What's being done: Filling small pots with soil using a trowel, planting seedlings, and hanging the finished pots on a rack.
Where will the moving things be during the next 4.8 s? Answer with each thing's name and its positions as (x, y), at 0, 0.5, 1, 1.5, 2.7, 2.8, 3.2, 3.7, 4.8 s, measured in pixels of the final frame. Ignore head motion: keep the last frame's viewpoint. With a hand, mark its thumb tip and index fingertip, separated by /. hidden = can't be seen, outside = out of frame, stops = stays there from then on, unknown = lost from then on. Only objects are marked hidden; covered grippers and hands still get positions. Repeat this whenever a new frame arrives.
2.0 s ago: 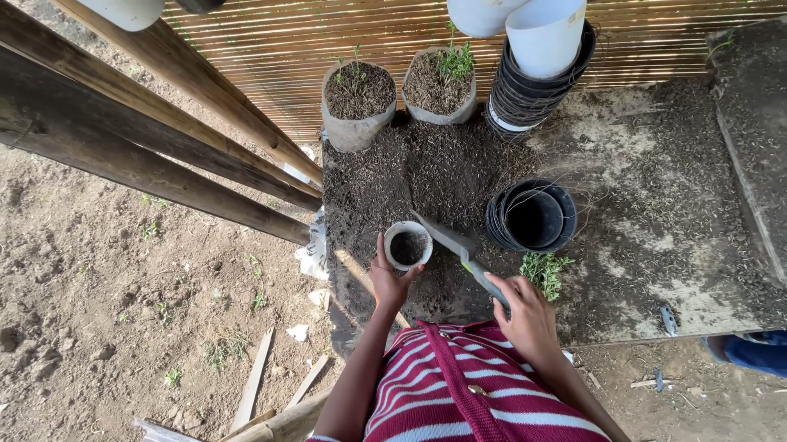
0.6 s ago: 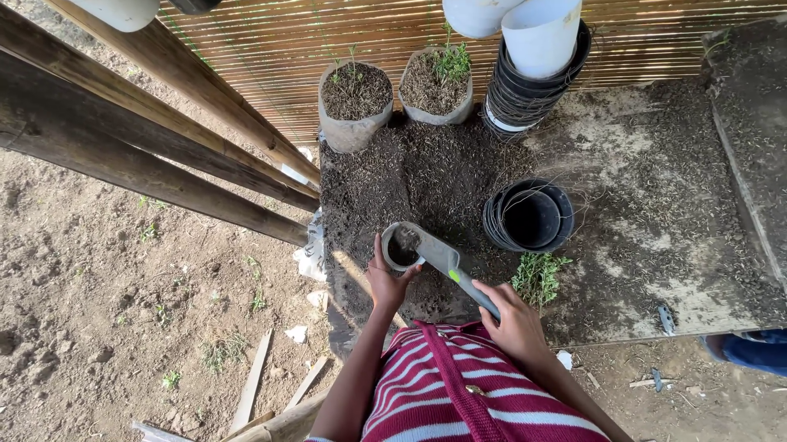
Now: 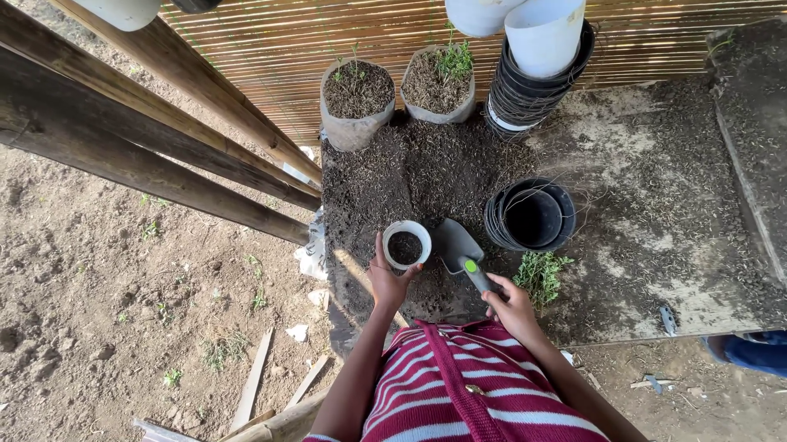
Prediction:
grey garden trowel with green spot on handle: (469, 262) (461, 258) (465, 254) (466, 258) (469, 253) (467, 258) (481, 261) (467, 245) (461, 243)
right hand: (485, 295)/(487, 276) (478, 293)/(478, 273) (486, 292)/(485, 270) (492, 299)/(486, 274) (490, 294)/(489, 267) (488, 301)/(484, 272) (496, 299)/(498, 272) (482, 278)/(483, 257) (478, 278)/(477, 256)

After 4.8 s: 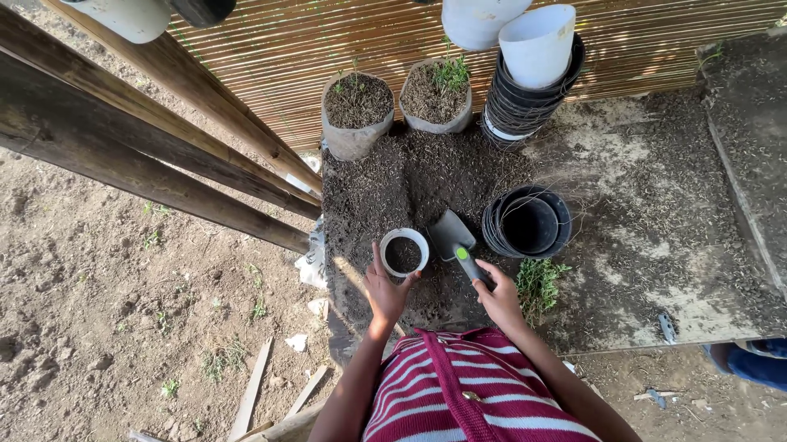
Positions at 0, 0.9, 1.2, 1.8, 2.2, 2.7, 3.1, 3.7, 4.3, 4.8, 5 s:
grey garden trowel with green spot on handle: (460, 250) (453, 263) (455, 276) (490, 301) (555, 223) (513, 211) (483, 203) (537, 231) (503, 207) (491, 194) (534, 227)
short stack of black pots with wire hangers: (528, 223) (526, 222) (524, 221) (493, 226) (360, 239) (338, 266) (341, 270) (346, 268) (349, 270) (363, 269) (364, 270)
left hand: (421, 273)/(371, 243) (525, 233)/(466, 229) (506, 242)/(472, 226) (471, 244)/(472, 235) (354, 264)/(349, 257) (340, 296)/(347, 281) (331, 300)/(346, 298) (337, 296)/(352, 284) (346, 299)/(358, 296) (351, 298)/(366, 293) (350, 299)/(366, 290)
right hand: (476, 285)/(476, 263) (489, 317)/(489, 292) (495, 329)/(490, 303) (519, 341)/(516, 312) (559, 264)/(568, 244) (514, 247)/(527, 225) (487, 246)/(497, 219) (544, 274)/(556, 247) (505, 243)/(520, 223) (506, 246)/(511, 215) (541, 271)/(552, 243)

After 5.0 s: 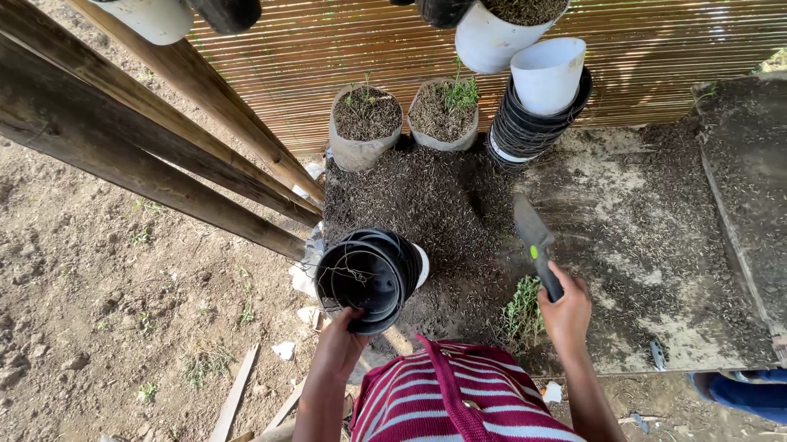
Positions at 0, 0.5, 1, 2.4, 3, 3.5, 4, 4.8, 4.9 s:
grey garden trowel with green spot on handle: (535, 246) (504, 246) (502, 219) (482, 236) (433, 257) (446, 258) (488, 291) (494, 273) (490, 265)
short stack of black pots with wire hangers: (366, 280) (368, 284) (372, 288) (426, 268) (535, 227) (530, 218) (537, 221) stops
left hand: (350, 308)/(366, 301) (355, 314)/(364, 311) (360, 316)/(363, 303) (405, 287)/(405, 277) (513, 241)/(490, 224) (515, 224)/(485, 214) (532, 224)/(487, 217) (378, 272)/(355, 251) (372, 282)/(351, 262)
right hand: (540, 290)/(552, 263) (500, 285)/(517, 263) (511, 269)/(517, 239) (487, 294)/(490, 269) (466, 308)/(464, 303) (476, 312)/(469, 291) (512, 331)/(515, 308) (511, 312)/(520, 294) (506, 303)/(512, 284)

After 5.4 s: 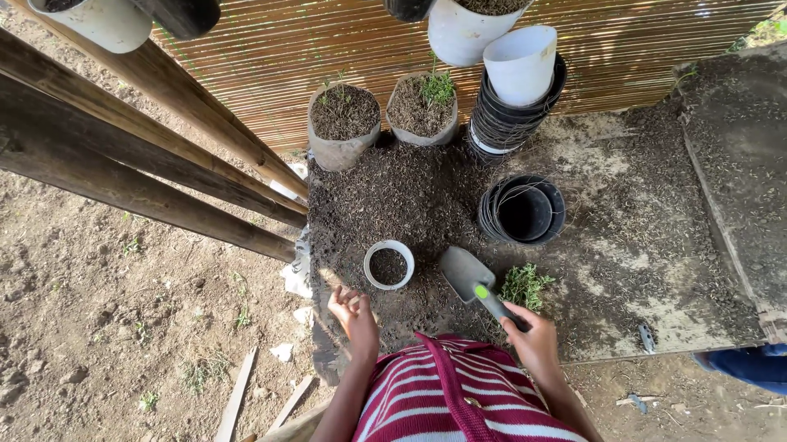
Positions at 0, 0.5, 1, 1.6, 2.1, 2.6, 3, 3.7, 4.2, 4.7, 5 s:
grey garden trowel with green spot on handle: (478, 287) (468, 274) (440, 283) (476, 266) (474, 269) (456, 275) (473, 263) (465, 257) (462, 278) (497, 295) (471, 280)
left hand: (367, 298)/(341, 286) (411, 294)/(359, 270) (408, 287)/(358, 260) (408, 285)/(360, 256) stops
right hand: (502, 322)/(508, 301) (494, 312)/(498, 291) (473, 323)/(472, 298) (494, 305)/(498, 289) (503, 312)/(507, 289) (484, 320)/(486, 296) (491, 303)/(495, 282) (490, 296)/(493, 276) (494, 324)/(494, 297) (513, 340)/(519, 314) (494, 320)/(498, 298)

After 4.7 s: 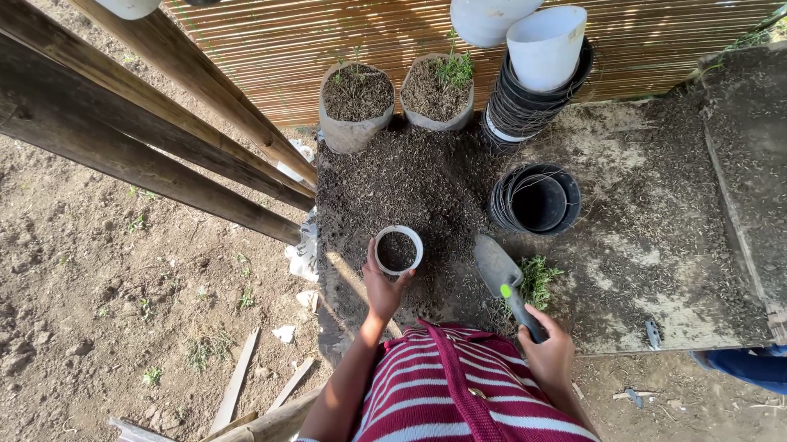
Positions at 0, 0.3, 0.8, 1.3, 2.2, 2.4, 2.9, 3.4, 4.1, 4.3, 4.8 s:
grey garden trowel with green spot on handle: (505, 286) (479, 270) (474, 267) (485, 259) (472, 265) (452, 272) (480, 215) (478, 219) (475, 238) (471, 254) (461, 260)
right hand: (519, 331)/(526, 306) (501, 311)/(506, 289) (501, 311)/(504, 287) (502, 309)/(508, 283) (499, 308)/(503, 285) (486, 315)/(485, 289) (493, 264)/(499, 240) (489, 268)/(493, 245) (496, 283)/(500, 262) (497, 301)/(498, 276) (488, 307)/(489, 280)

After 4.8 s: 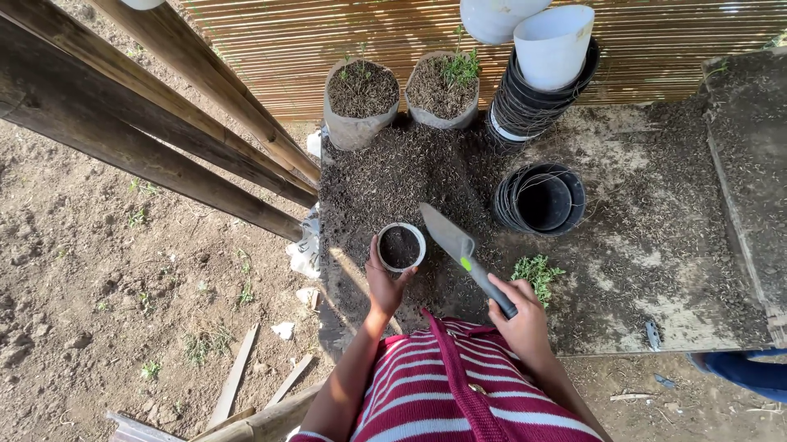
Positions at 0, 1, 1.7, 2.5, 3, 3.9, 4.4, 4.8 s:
grey garden trowel with green spot on handle: (464, 257) (494, 258) (491, 257) (491, 258) (491, 258) (483, 249) (481, 247) (480, 257)
right hand: (491, 304)/(492, 277) (511, 304)/(516, 280) (508, 303)/(513, 279) (509, 303)/(513, 280) (508, 301)/(513, 278) (500, 286)/(505, 268) (496, 288)/(503, 267) (501, 303)/(506, 279)

